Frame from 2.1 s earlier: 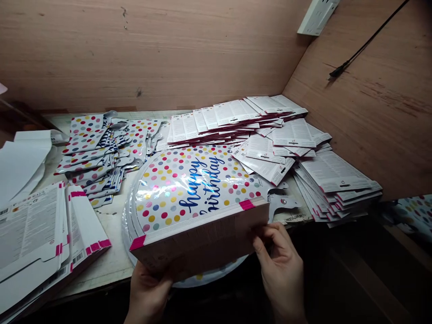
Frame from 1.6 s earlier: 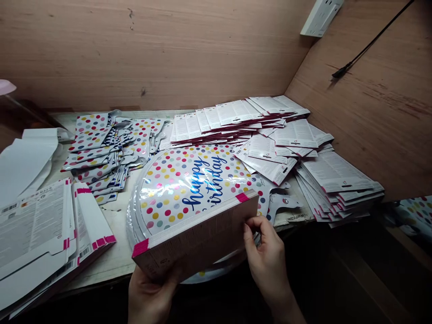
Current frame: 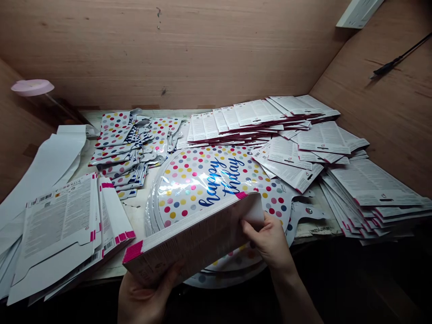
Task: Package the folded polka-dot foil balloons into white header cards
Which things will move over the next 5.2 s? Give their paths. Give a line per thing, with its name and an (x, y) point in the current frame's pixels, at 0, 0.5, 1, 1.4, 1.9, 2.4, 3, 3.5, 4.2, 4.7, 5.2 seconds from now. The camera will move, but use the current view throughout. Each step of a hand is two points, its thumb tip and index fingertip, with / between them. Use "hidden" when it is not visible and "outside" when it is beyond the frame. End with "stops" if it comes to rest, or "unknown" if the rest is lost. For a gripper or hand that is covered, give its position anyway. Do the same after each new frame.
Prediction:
white header card with pink trim: (194, 238) (200, 242) (209, 239) (198, 237) (199, 241) (195, 238) (203, 234) (195, 222) (198, 212) (194, 225) (210, 234)
left hand: (182, 256)/(159, 233) (183, 255)/(166, 233) (175, 244)/(166, 222) (171, 244)/(159, 224) (173, 243)/(162, 225) (174, 246)/(160, 226) (172, 242)/(165, 226) (177, 206)/(183, 189) (189, 194)/(182, 177) unknown
right hand: (239, 222)/(241, 219) (243, 228)/(242, 221) (246, 230)/(242, 220) (255, 215)/(245, 209) (249, 225)/(246, 229) (247, 218)/(255, 213) (284, 229)/(280, 231) (297, 242)/(287, 231) (228, 231)/(231, 217) (237, 229)/(241, 229) (266, 243)/(261, 232)

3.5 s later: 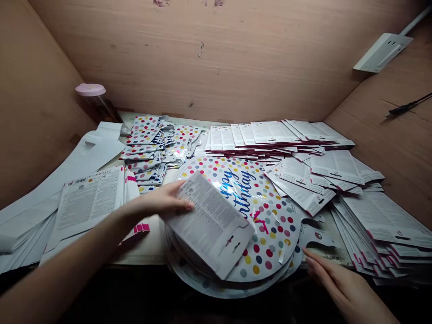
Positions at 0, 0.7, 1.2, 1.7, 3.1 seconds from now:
white header card with pink trim: (210, 224) (209, 217) (209, 225) (225, 237) (220, 226)
left hand: (197, 206)/(201, 192) (203, 199)/(197, 181) unknown
right hand: (305, 264)/(295, 252) (236, 240)/(240, 228) (250, 238)/(252, 239) (278, 256)/(271, 245) (270, 241)/(271, 249)

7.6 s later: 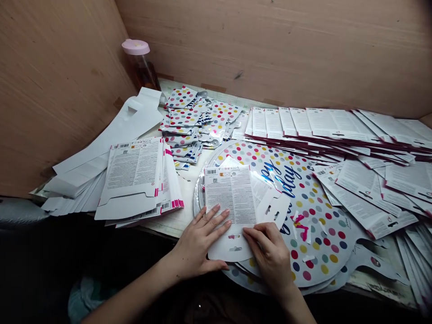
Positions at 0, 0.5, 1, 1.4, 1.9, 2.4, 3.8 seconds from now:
white header card with pink trim: (231, 210) (230, 211) (230, 211) (231, 211) (231, 211) (234, 209) (254, 114)
right hand: (252, 234)/(245, 230) (246, 229)/(244, 233) (253, 241)/(247, 235) (246, 233)/(245, 236) (245, 230)/(243, 234) (263, 275)/(261, 266) (301, 180)/(298, 182)

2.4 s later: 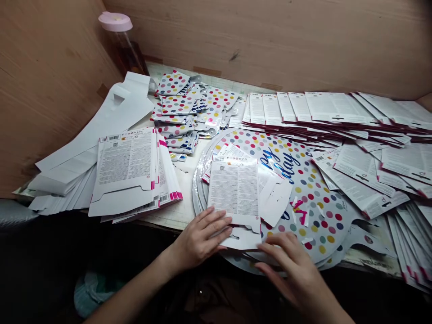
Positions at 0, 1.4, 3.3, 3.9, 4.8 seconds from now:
white header card with pink trim: (234, 198) (252, 101) stops
white header card with pink trim: (126, 171) (126, 171) (104, 177) (152, 178) (230, 204)
folded polka-dot foil balloon: hidden hidden (181, 192) (218, 194) hidden
left hand: (226, 248)/(234, 230) (219, 159)/(210, 155) outside/(46, 121) (94, 191)/(159, 135) (228, 213)/(211, 182)
right hand: (265, 260)/(263, 251) (302, 166)/(298, 168) (217, 179)/(187, 161) (236, 207)/(218, 184) (270, 229)/(263, 223)

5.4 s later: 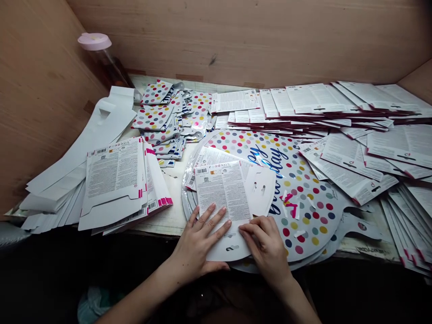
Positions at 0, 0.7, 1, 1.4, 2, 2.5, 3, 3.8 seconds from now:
white header card with pink trim: (223, 207) (223, 207) (222, 207) (222, 207) (226, 203) (229, 192) (239, 195) (328, 85)
left hand: (229, 271)/(232, 222) (229, 269)/(227, 216) (230, 269)/(226, 214) (230, 268)/(226, 215) (226, 255)/(228, 228) (219, 220)/(203, 200) (223, 226)/(217, 219) (227, 175)/(199, 152)
right hand: (247, 228)/(241, 228) (246, 229)/(239, 228) (242, 229)/(239, 233) (243, 228)/(240, 231) (254, 266)/(259, 263) (251, 227)/(254, 235) (245, 235)/(255, 208) (317, 108)/(334, 99)

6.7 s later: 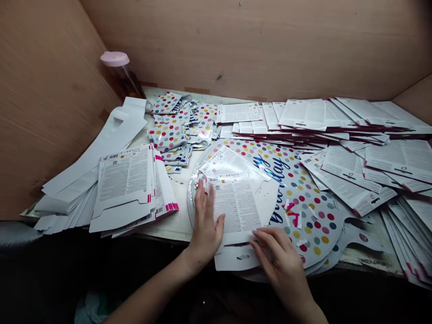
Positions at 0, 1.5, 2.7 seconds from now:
white header card with pink trim: (236, 219) (235, 219) (315, 112)
right hand: (260, 248)/(252, 242) (258, 278)/(258, 287) (329, 123)/(337, 119)

